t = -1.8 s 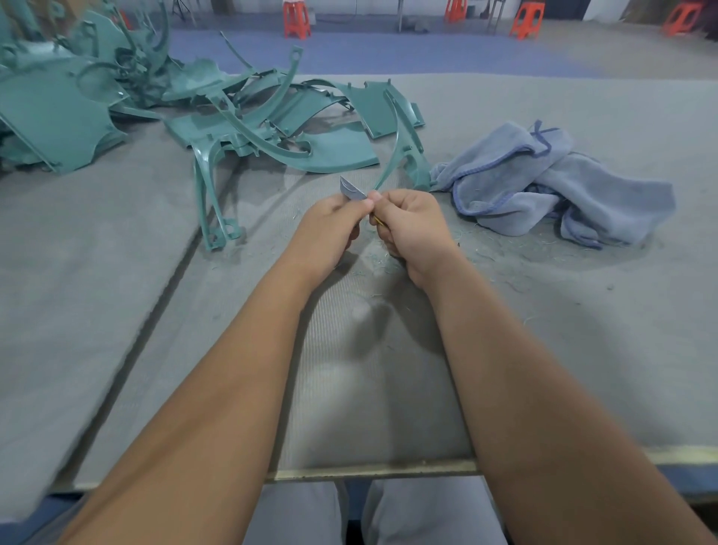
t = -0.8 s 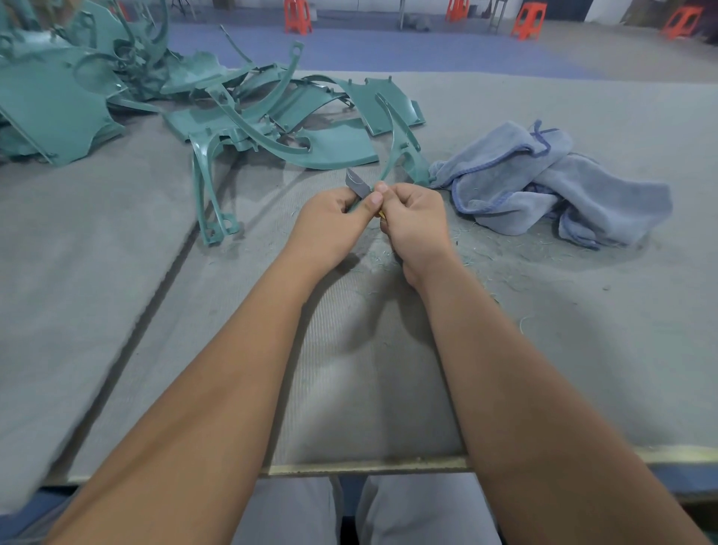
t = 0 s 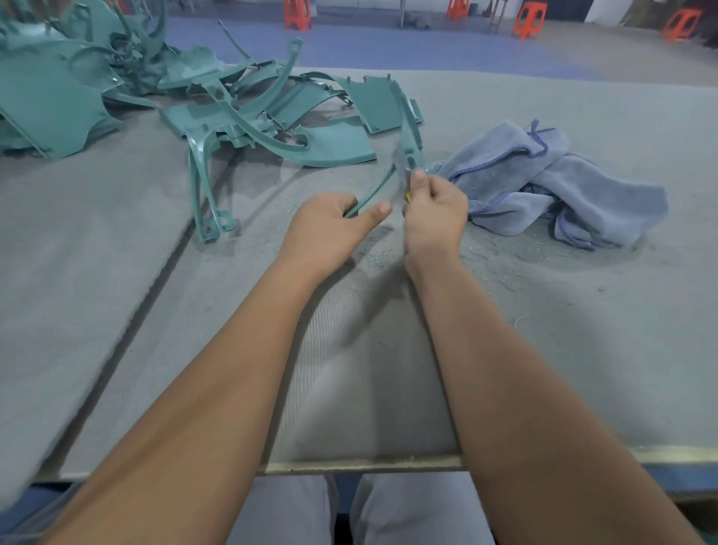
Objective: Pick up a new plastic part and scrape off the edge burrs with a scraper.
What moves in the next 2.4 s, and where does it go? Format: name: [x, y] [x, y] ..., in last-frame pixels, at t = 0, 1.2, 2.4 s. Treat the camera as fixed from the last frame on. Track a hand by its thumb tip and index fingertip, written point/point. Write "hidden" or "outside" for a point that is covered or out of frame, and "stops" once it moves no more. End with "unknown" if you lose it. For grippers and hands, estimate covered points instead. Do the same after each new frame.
teal plastic panel with long curved arm: [408, 135] [412, 132] [382, 143]
yellow-handled scraper knife: [405, 180] [409, 170] [416, 232]
left hand: [385, 198]/[340, 225] [365, 200]/[346, 222] [347, 209]/[327, 228]
right hand: [410, 173]/[409, 202] [411, 174]/[414, 193] [470, 185]/[474, 152]

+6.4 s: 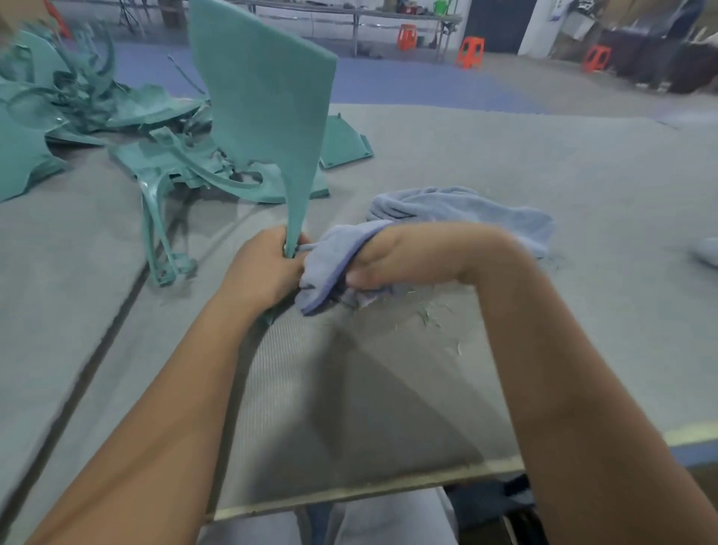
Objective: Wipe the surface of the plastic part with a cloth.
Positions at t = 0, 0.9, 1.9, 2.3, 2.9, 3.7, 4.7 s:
teal plastic panel with long curved arm: [269, 101] [260, 132] [381, 88] [410, 154] [372, 151] [317, 145] [339, 140]
blue-grey cloth: [415, 219] [444, 217] [388, 248] [383, 257] [393, 270] [386, 239] [385, 234]
left hand: [316, 255]/[310, 262] [313, 236]/[309, 256] [393, 228]/[359, 240] [352, 189]/[357, 207] [351, 182]/[360, 206] [262, 204]/[275, 205] [272, 202]/[292, 211]
right hand: [342, 283]/[347, 292] [505, 69]/[494, 88] [420, 170]/[415, 176] [420, 190]/[408, 170] [364, 217]/[365, 227] [394, 216]/[405, 199] [393, 219]/[387, 226]

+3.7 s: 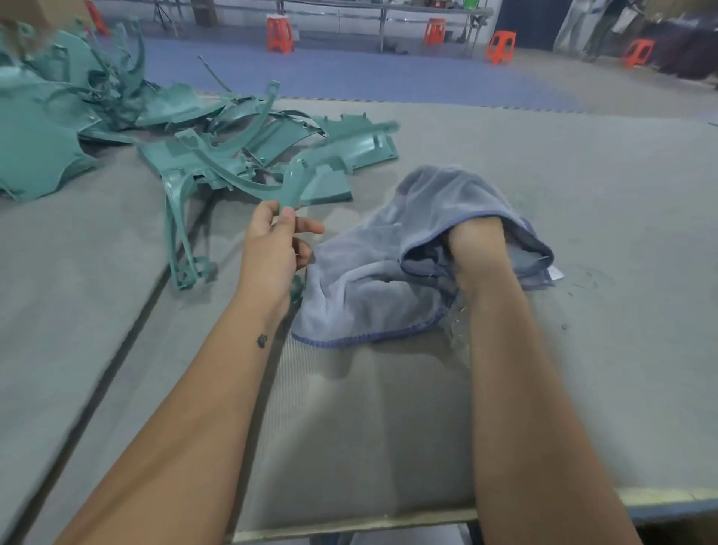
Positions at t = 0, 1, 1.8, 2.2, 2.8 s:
teal plastic panel with long curved arm: [342, 151] [365, 145] [429, 169] [378, 123] [388, 187]
blue-grey cloth: [409, 247] [409, 244] hidden hidden [462, 239]
left hand: [284, 210]/[297, 212] [294, 208]/[314, 218] [385, 245]/[396, 224] [340, 212]/[342, 181] [400, 270]/[404, 259]
right hand: [419, 224]/[431, 206] [418, 229]/[412, 235] unknown

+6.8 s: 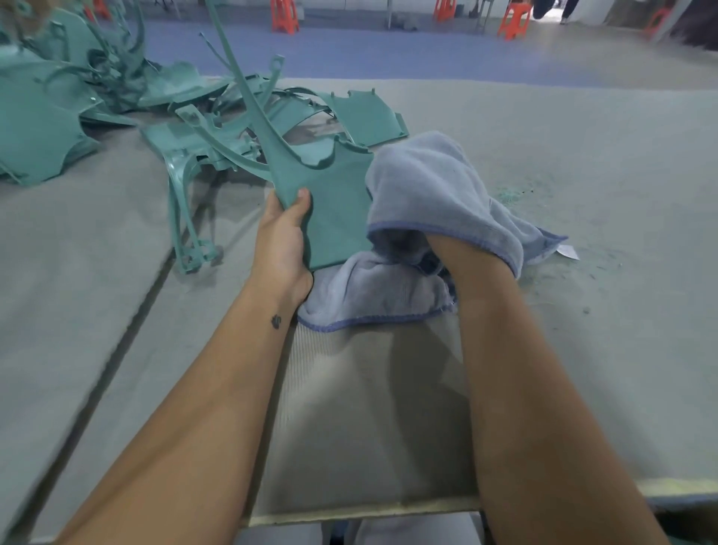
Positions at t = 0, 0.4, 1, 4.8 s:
teal plastic panel with long curved arm: [331, 202] [323, 186] [340, 211] [302, 190]
blue-grey cloth: hidden hidden [415, 243] [409, 206]
left hand: [308, 192]/[309, 176] [293, 183]/[326, 178] [301, 189]/[328, 186] [266, 185]/[276, 171]

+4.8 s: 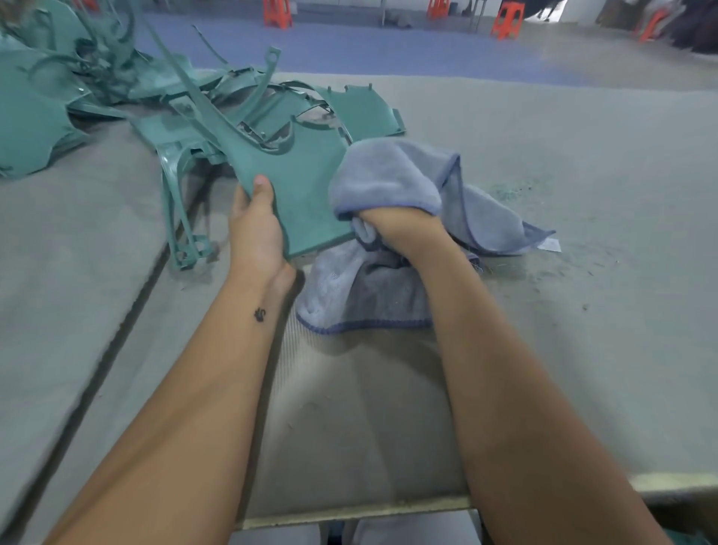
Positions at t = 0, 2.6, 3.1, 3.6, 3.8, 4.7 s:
teal plastic panel with long curved arm: [301, 185] hidden hidden [329, 225] [320, 221] [322, 259]
blue-grey cloth: [409, 202] hidden hidden [434, 203] [403, 209] [414, 213]

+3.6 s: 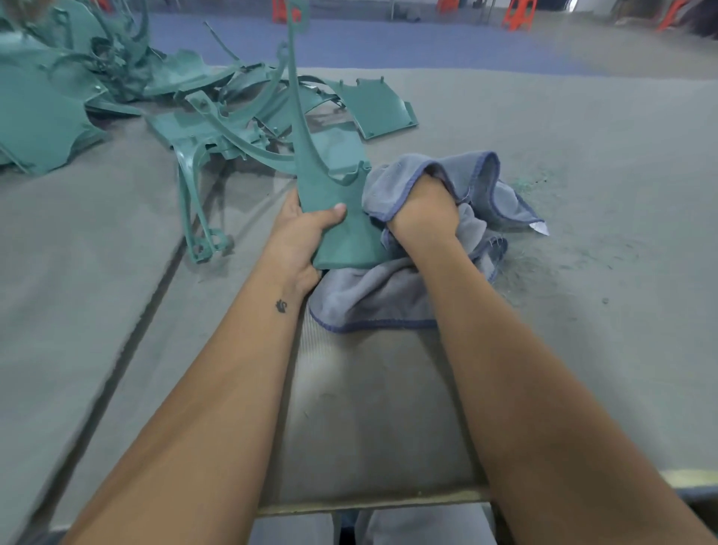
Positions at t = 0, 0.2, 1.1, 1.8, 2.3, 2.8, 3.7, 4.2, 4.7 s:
teal plastic panel with long curved arm: [342, 219] [333, 215] [335, 253] [315, 146] [387, 215] [332, 170] [337, 188] [337, 183] [329, 181]
blue-grey cloth: [449, 197] [416, 202] [429, 206] [399, 236] [418, 255] [401, 250] [423, 249] [405, 244] [415, 219]
left hand: [346, 212]/[339, 184] [306, 177]/[338, 174] [311, 218]/[336, 200] [310, 186]/[317, 134] [405, 245]/[401, 201] [361, 200]/[359, 190] [354, 226]/[359, 196] [292, 159]/[323, 161] [290, 177]/[305, 166]
right hand: [391, 180]/[392, 201] [370, 221]/[380, 207] [394, 176]/[399, 193] [400, 173]/[423, 144] [407, 185]/[403, 183] [403, 184]/[397, 184] [447, 152]/[428, 155] [399, 178]/[393, 173] [409, 157]/[400, 151]

